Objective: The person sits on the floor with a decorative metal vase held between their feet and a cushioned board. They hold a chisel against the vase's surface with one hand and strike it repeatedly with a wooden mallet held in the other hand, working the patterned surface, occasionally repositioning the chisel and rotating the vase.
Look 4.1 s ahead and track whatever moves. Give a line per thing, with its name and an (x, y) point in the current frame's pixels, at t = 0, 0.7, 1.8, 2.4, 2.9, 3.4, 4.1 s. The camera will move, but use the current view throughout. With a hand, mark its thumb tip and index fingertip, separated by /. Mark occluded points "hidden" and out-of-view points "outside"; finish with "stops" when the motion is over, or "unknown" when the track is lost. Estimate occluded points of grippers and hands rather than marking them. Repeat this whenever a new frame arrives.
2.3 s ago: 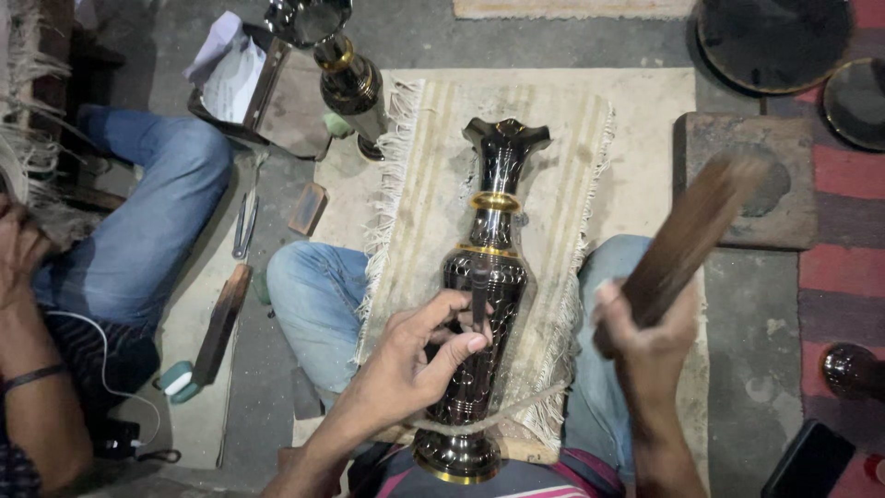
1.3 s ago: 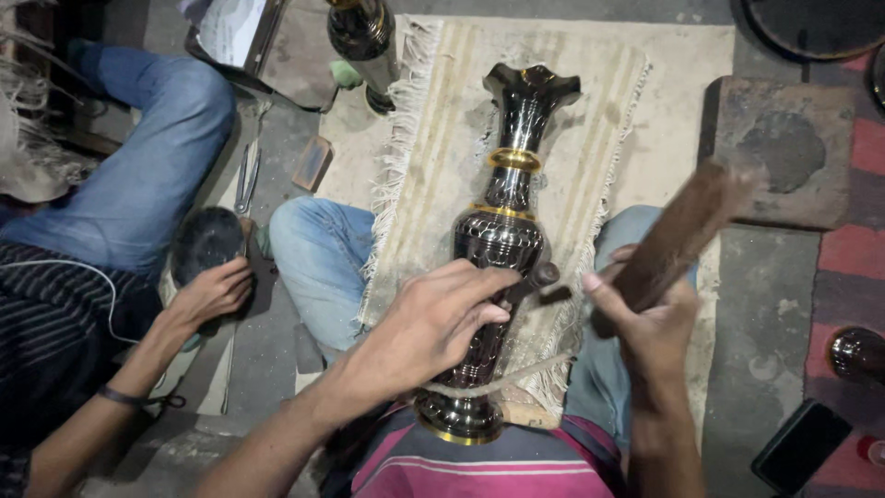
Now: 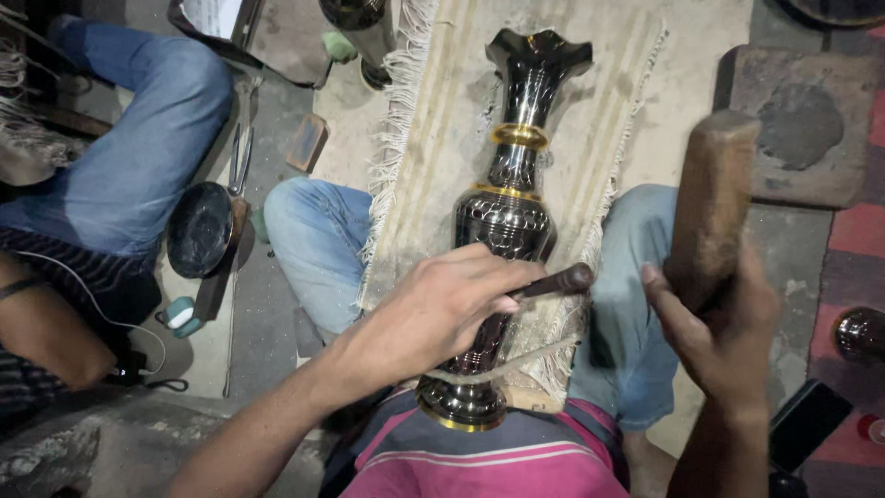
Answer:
dark metal chisel: (548, 285) (564, 293) (530, 278) (486, 289) (460, 304) (532, 277) (569, 304)
wooden stick mallet: (709, 214) (714, 297) (738, 255) (522, 218) (565, 260) (748, 248) (667, 301)
left hand: (517, 309)/(541, 270) (512, 310)/(554, 284) (501, 302)/(518, 271) (484, 309)/(480, 292) (479, 304)/(474, 287) (511, 310)/(519, 272) (500, 326)/(555, 294)
right hand: (654, 284)/(695, 241) (665, 305)/(702, 273) (668, 269)/(719, 189) (630, 280)/(607, 190) (640, 273)/(604, 202) (637, 260)/(665, 244) (662, 327)/(669, 297)

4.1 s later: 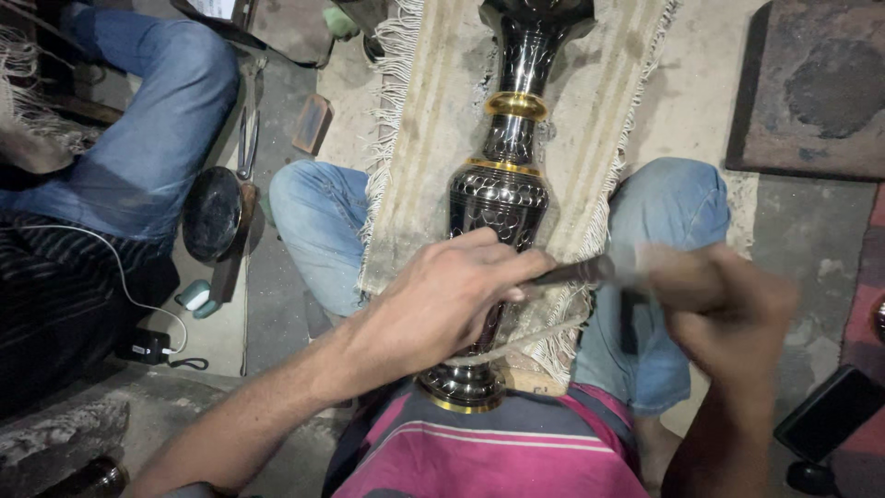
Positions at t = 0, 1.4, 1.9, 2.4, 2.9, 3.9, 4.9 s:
dark metal chisel: (564, 275) (562, 281) (574, 290) (574, 292) (559, 275) (401, 220) (422, 88)
wooden stick mallet: (678, 277) (757, 288) (705, 303) (772, 295) (668, 242) (621, 211) (542, 156)
left hand: (493, 299)/(550, 265) (500, 306)/(548, 270) (502, 303)/(565, 273) (496, 308)/(559, 279) (506, 296)/(532, 269) (437, 242)/(423, 224) (458, 93)/(451, 89)
right hand: (672, 304)/(680, 273) (637, 269)/(676, 258) (653, 291)/(681, 283) (665, 292)/(703, 280) (677, 263)/(700, 237) (547, 235)/(566, 199) (519, 232)/(568, 167)

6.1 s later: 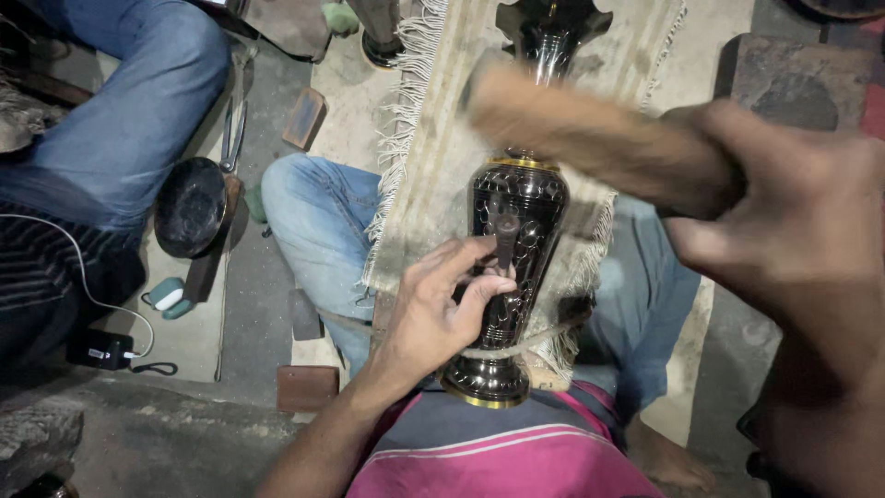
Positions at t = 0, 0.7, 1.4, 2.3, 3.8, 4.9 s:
dark metal chisel: (506, 246) (550, 264) (578, 320) (427, 100) (596, 300) (578, 294)
wooden stick mallet: (608, 142) (795, 232) (760, 321) (591, 188) (678, 309) (748, 304)
left hand: (504, 276)/(501, 244) (518, 290)/(536, 257) (496, 306)/(567, 301) (475, 132)/(466, 109) (522, 292)/(583, 287) (513, 299)/(567, 277)
right hand: (674, 211)/(674, 138) (704, 279)/(716, 230) (695, 314)/(715, 312) (555, 254)/(589, 213) (644, 319)/(667, 303) (674, 294)/(709, 280)

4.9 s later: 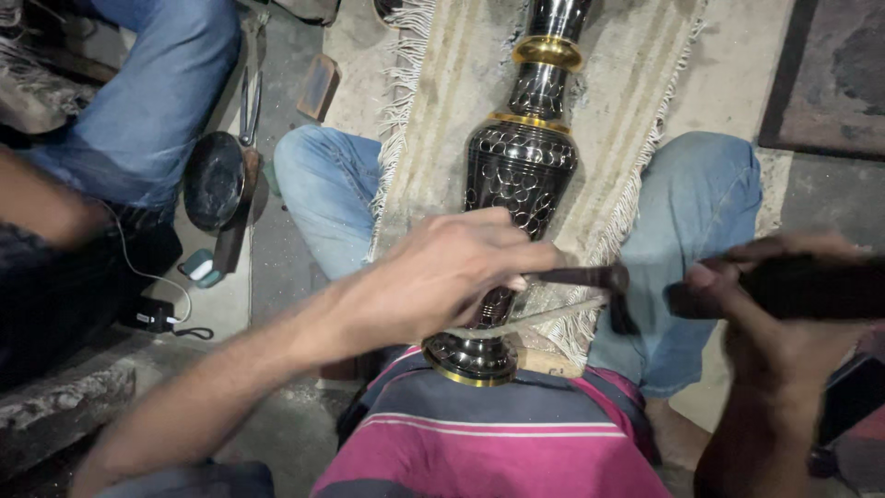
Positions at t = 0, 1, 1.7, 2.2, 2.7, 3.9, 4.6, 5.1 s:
dark metal chisel: (575, 277) (458, 244) (577, 263) (598, 294) (597, 322) (584, 329) (578, 328) (573, 301)
wooden stick mallet: (788, 290) (609, 195) (781, 279) (715, 311) (769, 373) (767, 363) (722, 357) (791, 303)
left hand: (503, 280)/(563, 257) (488, 272)/(478, 255) (521, 291)/(563, 250) (529, 293)/(590, 277) (511, 283)/(594, 290) (523, 295)/(590, 298) (515, 290)/(577, 295) (484, 268)/(560, 270)
right hand: (698, 276)/(742, 261) (685, 246)/(665, 171) (703, 269)/(739, 261) (669, 308)/(695, 303) (686, 331)/(734, 330) (681, 312)/(733, 295) (692, 313)/(759, 301) (706, 277)/(761, 255)

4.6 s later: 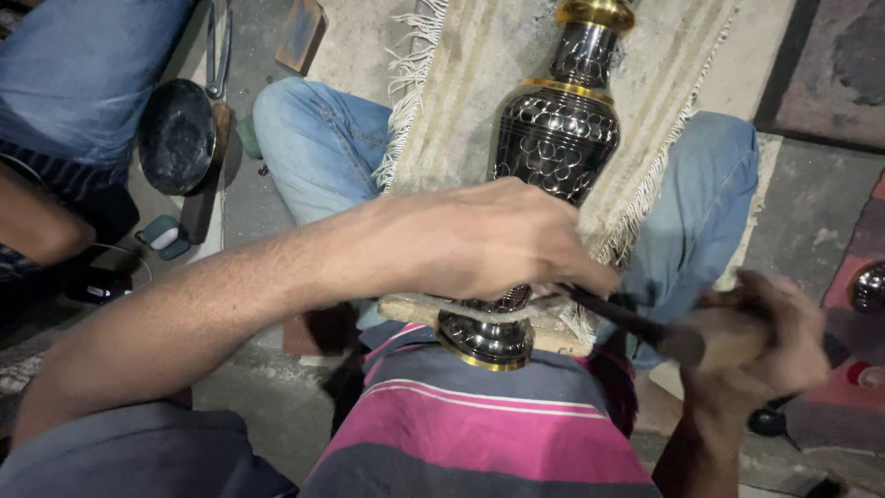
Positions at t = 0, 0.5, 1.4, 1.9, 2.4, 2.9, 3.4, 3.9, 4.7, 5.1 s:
black engraved metal vase with gold bands: (557, 133) (557, 133) (557, 133) (557, 133) (535, 148) (556, 143) (563, 134) stops
dark metal chisel: (619, 317) (614, 288) (521, 235) (479, 257) (391, 103) outside (494, 244) (489, 269) (544, 251) (576, 241)
wooden stick mallet: (726, 339) (813, 292) (823, 117) (495, 204) (602, 120) (652, 122) (720, 168) (566, 222) (596, 239) (735, 233)
left hand: (552, 275)/(619, 282) (515, 250)/(599, 256) (511, 260)/(512, 243) (501, 272)/(494, 264) (447, 133)/(429, 130) (505, 21)/outside (515, 271)/(503, 252) (508, 269)/(499, 245) (516, 278)/(522, 266) (551, 270)/(571, 223)
right hand: (698, 297)/(767, 287) (727, 263)/(787, 244) (733, 228)/(704, 177) (633, 213)/(617, 99) (562, 179)/(630, 87) (573, 209)/(618, 121) (587, 216)/(645, 170) (696, 263)/(688, 204) (743, 283)/(718, 146) (715, 297)/(776, 231)

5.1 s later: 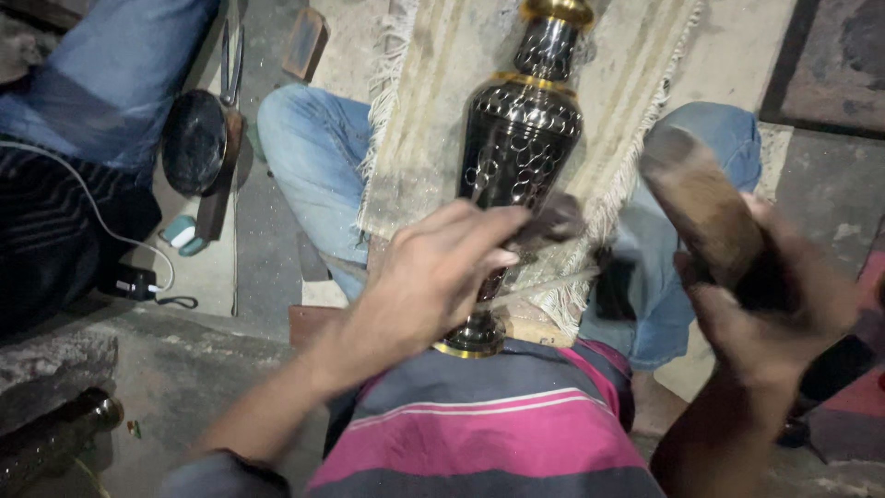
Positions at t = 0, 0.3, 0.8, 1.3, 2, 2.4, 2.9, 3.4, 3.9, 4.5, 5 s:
dark metal chisel: (532, 227) (588, 270) (582, 282) (559, 253) (480, 259) (452, 249) (449, 236) (504, 254) (570, 274) (571, 297) (505, 228)
wooden stick mallet: (712, 221) (730, 305) (693, 302) (775, 246) (514, 210) (508, 185) (399, 156) (473, 183) (752, 218) (814, 298) (818, 180)
left hand: (510, 256)/(526, 209) (507, 274)/(567, 256) (499, 262)/(590, 262) (488, 258)/(544, 243) (474, 275)/(471, 264) (466, 258)/(457, 237) (469, 254)/(456, 246) (476, 264)/(472, 240) (487, 264)/(549, 242) (488, 266)/(565, 263) (478, 262)/(488, 232)
right hand: (694, 287)/(754, 217) (670, 279)/(762, 265) (668, 274)/(743, 266) (686, 259)/(735, 208) (663, 236)/(605, 118) (641, 227)/(611, 118) (551, 216)/(491, 87) (550, 210)/(499, 60) (650, 241)/(709, 202) (729, 250)/(784, 248) (712, 198)/(780, 157)

